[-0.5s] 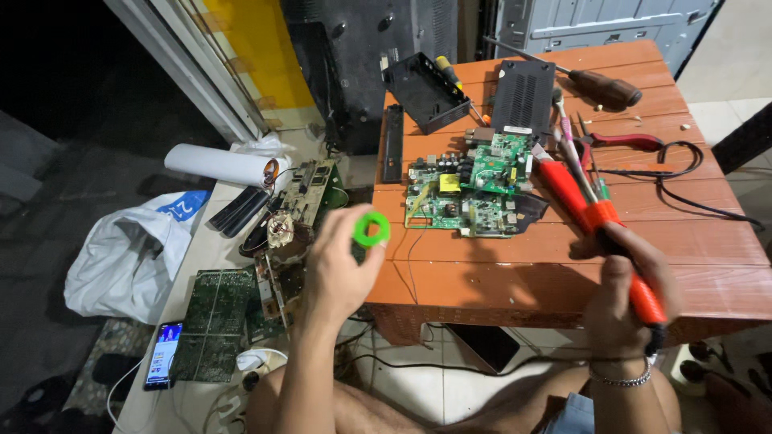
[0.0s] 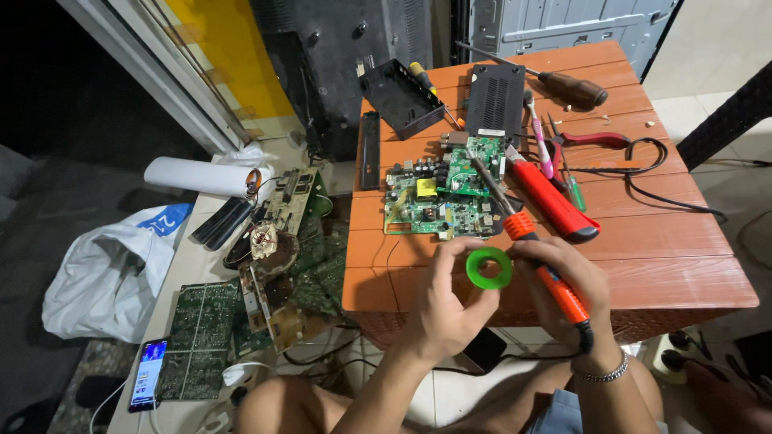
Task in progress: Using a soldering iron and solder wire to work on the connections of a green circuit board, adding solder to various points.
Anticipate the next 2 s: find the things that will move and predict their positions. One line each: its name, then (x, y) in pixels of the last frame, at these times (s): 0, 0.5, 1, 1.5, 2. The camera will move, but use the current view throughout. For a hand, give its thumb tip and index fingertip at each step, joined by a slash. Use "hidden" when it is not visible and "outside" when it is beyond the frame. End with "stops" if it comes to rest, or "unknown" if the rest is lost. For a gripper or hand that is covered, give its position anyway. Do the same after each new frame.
green solder wire spool: (489, 268) (445, 244) (444, 197) stops
orange-handled soldering iron: (526, 237) (543, 233) (552, 240) (553, 249) (546, 246)
left hand: (494, 285)/(481, 245) (466, 252)/(444, 233) (456, 201)/(442, 186) stops
right hand: (522, 264)/(518, 249) (525, 253)/(524, 242) (568, 257)/(567, 235) (574, 259)/(567, 243) (565, 256)/(559, 241)

